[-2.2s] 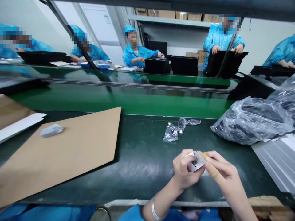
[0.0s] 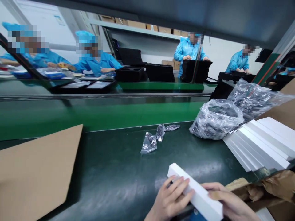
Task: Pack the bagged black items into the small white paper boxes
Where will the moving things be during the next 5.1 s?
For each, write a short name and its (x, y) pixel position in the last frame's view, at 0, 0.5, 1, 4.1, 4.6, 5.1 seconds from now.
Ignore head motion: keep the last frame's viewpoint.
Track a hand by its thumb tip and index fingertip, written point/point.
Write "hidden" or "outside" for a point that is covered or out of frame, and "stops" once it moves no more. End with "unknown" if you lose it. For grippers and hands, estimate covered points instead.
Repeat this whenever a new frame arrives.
small white paper box: (195, 192) (234, 160) (262, 139) hidden hidden hidden
small white paper box: hidden hidden hidden (122, 164) (169, 164) (170, 161)
large open clear plastic bag of cables: (217, 120) (217, 120) (217, 120) (217, 120) (217, 120) (210, 119)
left hand: (181, 190)/(189, 190) (141, 178)/(137, 173) (132, 185)/(126, 178) (132, 161)/(112, 160) (175, 162)/(165, 155) (181, 157)/(164, 154)

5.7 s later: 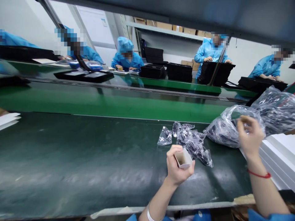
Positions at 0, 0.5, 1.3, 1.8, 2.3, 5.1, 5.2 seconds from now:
small white paper box: (183, 159) (190, 161) stops
bagged black cable: hidden hidden hidden hidden hidden (197, 170) (194, 163)
handful of bagged black cables: hidden hidden (236, 125) (250, 116) (208, 143) hidden hidden
left hand: (192, 160)/(181, 151) (199, 170)/(190, 155) (196, 170)/(189, 154) (192, 160)/(190, 153) (188, 160)/(188, 155) (199, 169)/(193, 155) unknown
right hand: (234, 122)/(235, 117) (220, 134)/(221, 131) (229, 124)/(233, 122) (247, 111)/(247, 111) (211, 144)/(213, 139) (207, 162)/(187, 170) (205, 155)/(190, 152)

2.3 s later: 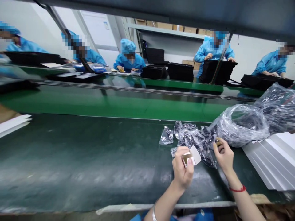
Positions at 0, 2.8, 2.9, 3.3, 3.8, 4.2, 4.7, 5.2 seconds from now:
small white paper box: (190, 158) (191, 158) (192, 159) (195, 163) (194, 161) (194, 159) (196, 159) (194, 162)
bagged black cable: hidden (197, 169) (194, 162) (204, 156) (195, 155) (193, 157) hidden hidden
left hand: (189, 160)/(189, 154) (199, 168)/(193, 154) unknown
right hand: (213, 144)/(214, 139) (207, 161)/(187, 169) (205, 154)/(190, 151) (204, 167)/(203, 164) (206, 166)/(195, 166) (192, 172)/(191, 162) (208, 158)/(200, 155) (200, 166)/(196, 161)

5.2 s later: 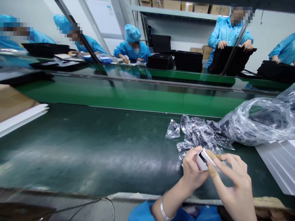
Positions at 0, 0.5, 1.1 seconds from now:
small white paper box: (204, 160) (203, 166) (218, 200)
left hand: (209, 163)/(196, 151) (208, 164)/(198, 158) (216, 191)/(225, 193)
right hand: (211, 165)/(207, 160) (197, 180)/(197, 177) (220, 204)/(212, 189)

